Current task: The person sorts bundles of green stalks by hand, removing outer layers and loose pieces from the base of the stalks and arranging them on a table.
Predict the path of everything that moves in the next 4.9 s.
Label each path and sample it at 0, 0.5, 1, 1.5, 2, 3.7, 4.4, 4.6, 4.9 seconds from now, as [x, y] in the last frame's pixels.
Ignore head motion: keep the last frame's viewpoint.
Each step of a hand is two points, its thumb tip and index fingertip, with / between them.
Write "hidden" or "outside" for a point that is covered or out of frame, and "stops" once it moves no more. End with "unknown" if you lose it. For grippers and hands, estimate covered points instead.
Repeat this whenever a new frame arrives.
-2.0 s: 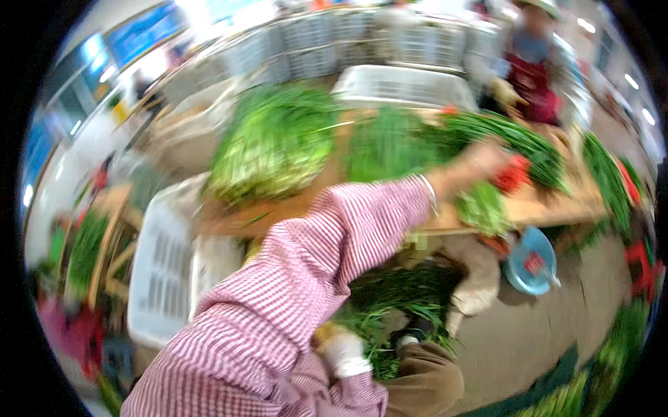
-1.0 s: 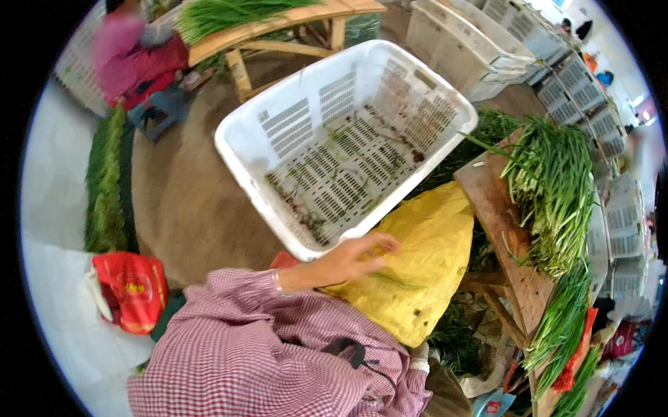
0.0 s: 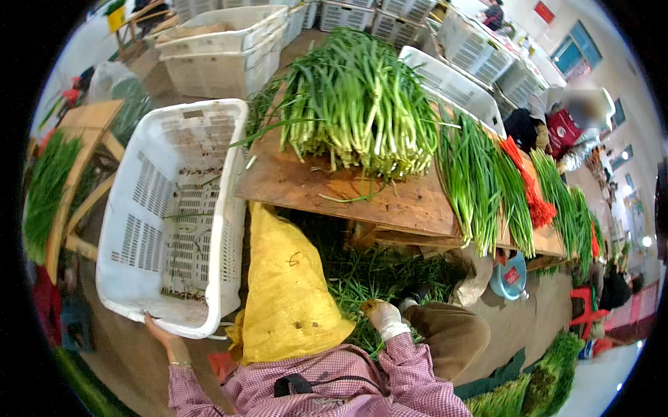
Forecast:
white perforated plastic crate: [175, 214] [166, 196] stops
small pile of trimmed green stalks: [470, 179] [470, 179] [470, 179] [474, 183] [478, 186] [472, 181] [484, 181] [477, 181] [470, 166]
left hand: [145, 313]/[152, 304] [135, 276]/[118, 267] [461, 220]/[457, 197] [450, 219]/[451, 197] [463, 226]/[467, 211] [485, 198]/[492, 189] [460, 217]/[465, 194] [460, 215]/[462, 190] [467, 219]/[473, 193]
right hand: [362, 309]/[366, 307] [424, 279]/[419, 276] [498, 259]/[501, 251] [497, 250]/[498, 244] [497, 250]/[499, 243] [491, 258]/[493, 257] [537, 237]/[547, 234] [492, 213]/[502, 209] [487, 199]/[494, 193]

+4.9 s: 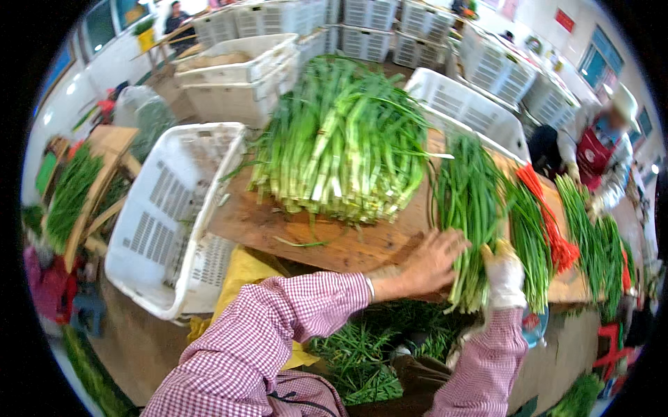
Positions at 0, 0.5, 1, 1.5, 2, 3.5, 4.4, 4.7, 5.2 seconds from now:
large bunch of leafy green stalks: hidden hidden [340, 127] [333, 134] [327, 133] [309, 121] [326, 121] [312, 120] [316, 94]
left hand: [456, 273]/[465, 242] [283, 193]/[273, 155] [302, 196]/[290, 158] [299, 206]/[283, 167] [297, 200]/[287, 158] [289, 157]/[302, 166] [295, 171]/[287, 170] [287, 166]/[282, 170] [268, 113]/[268, 123]
right hand: [489, 248]/[501, 240] [341, 158]/[388, 128] [349, 162]/[385, 133] [338, 143]/[394, 135] [335, 182]/[348, 145] [264, 211]/[277, 178] [298, 192]/[308, 185] [283, 201]/[289, 190] [326, 194]/[316, 185]

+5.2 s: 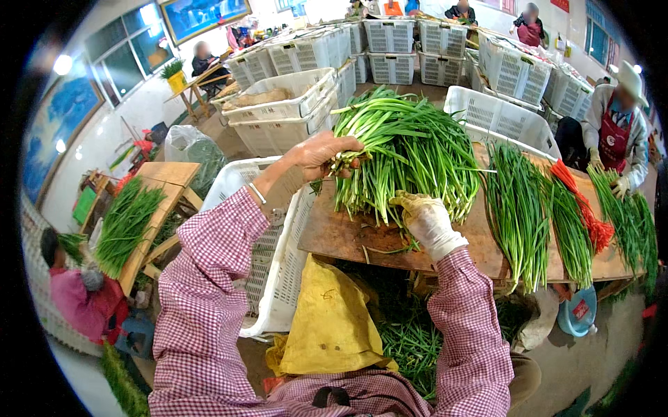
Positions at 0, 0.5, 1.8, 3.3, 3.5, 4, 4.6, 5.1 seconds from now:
large bunch of leafy green stalks: [388, 125] [410, 156] outside [398, 280] [397, 276] [403, 302] [406, 295] [405, 310]
left hand: [362, 143]/[360, 151] [410, 239]/[385, 198] [418, 204]/[417, 177] [362, 300]/[377, 300] [366, 302]/[380, 300] [376, 337]/[383, 323] [368, 294]/[382, 297] [401, 346]/[406, 316]
right hand: [406, 207]/[396, 200] [426, 194]/[411, 201] outside [427, 315]/[421, 307] [428, 305]/[417, 298] [421, 334]/[415, 326] [427, 322]/[416, 319] [397, 357]/[405, 334]

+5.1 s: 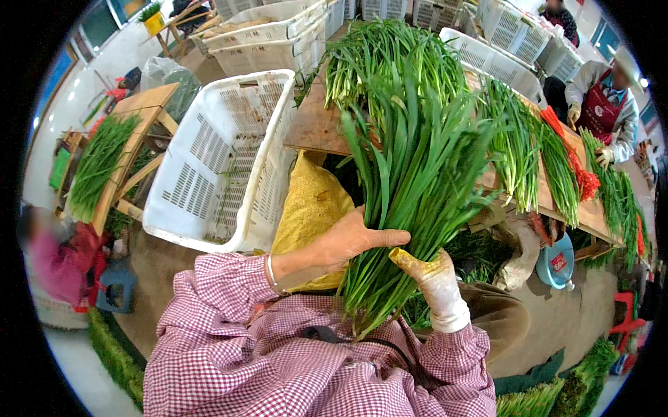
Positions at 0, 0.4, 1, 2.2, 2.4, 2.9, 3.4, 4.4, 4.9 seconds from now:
large bunch of leafy green stalks: [409, 198] [524, 42] [503, 57] [484, 29] [485, 33] [519, 46] [361, 104] [326, 121] [347, 107]
left hand: [409, 237]/[409, 208] [534, 95]/[520, 50] [490, 91]/[482, 62] [491, 55]/[458, 40] [490, 61]/[450, 23] [544, 76]/[528, 37] outside [270, 3]/[293, 6] outside/[325, 7]
right hand: [401, 256]/[407, 232] [516, 107]/[515, 73] [513, 96]/[488, 72] [487, 65]/[488, 47] [493, 70]/[490, 52] [498, 70]/[483, 51] [439, 212]/[430, 211] [462, 224]/[458, 215] [449, 204]/[459, 184]

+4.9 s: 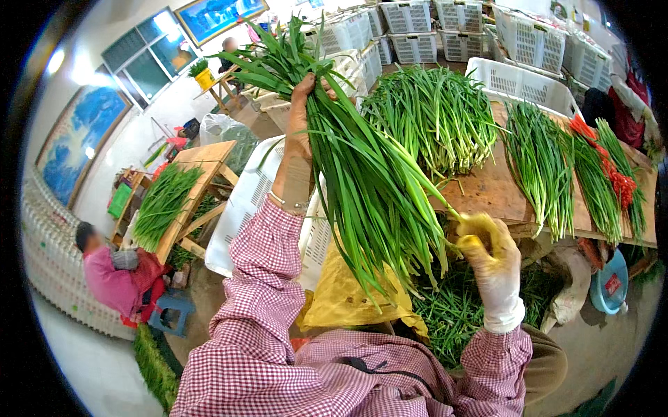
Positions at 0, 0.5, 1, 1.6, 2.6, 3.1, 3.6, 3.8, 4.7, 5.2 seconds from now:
large bunch of leafy green stalks: [360, 167] [350, 177] [335, 186] [341, 202] [347, 187] [353, 179] [360, 162] [360, 158] [342, 165] [368, 148]
left hand: [314, 76]/[326, 85] [296, 91]/[314, 91] [270, 112]/[279, 103] [274, 119]/[291, 116] [277, 101]/[284, 98] [272, 94]/[285, 93] [280, 82]/[294, 77] [289, 76]/[302, 71] [256, 89]/[272, 88] [270, 60]/[286, 62]
right hand: [458, 242]/[469, 222] [528, 246]/[511, 251] [473, 296]/[481, 283] [433, 236]/[425, 235] [460, 254]/[447, 253] [442, 258]/[435, 262] [435, 247]/[434, 236] [415, 221]/[421, 215] [488, 280]/[476, 275] [502, 235]/[487, 231]

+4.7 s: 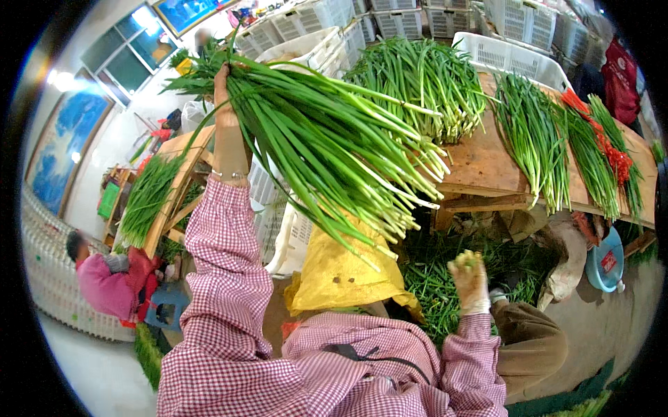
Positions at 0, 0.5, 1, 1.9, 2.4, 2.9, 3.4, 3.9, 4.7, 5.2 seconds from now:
large bunch of leafy green stalks: [318, 138] [344, 117] [368, 100] [361, 102] [358, 97] [362, 106] [356, 105] [341, 101] [339, 96] [344, 107]
left hand: [224, 66]/[240, 64] [236, 35]/[253, 35] [258, 8]/[270, 7] [256, 13]/[268, 10] [256, 13]/[266, 9] [264, 11]/[279, 12] [263, 12]/[274, 13] [237, 17]/[247, 9] [225, 22]/[242, 18] [225, 26]/[249, 20]
right hand: [481, 253]/[468, 248] [495, 204]/[478, 200] [471, 204]/[456, 185] [504, 254]/[490, 253] [448, 216]/[447, 188] [435, 212]/[432, 198] [446, 222]/[440, 210] [463, 283]/[468, 277] [440, 264]/[442, 256] [423, 237]/[413, 238]

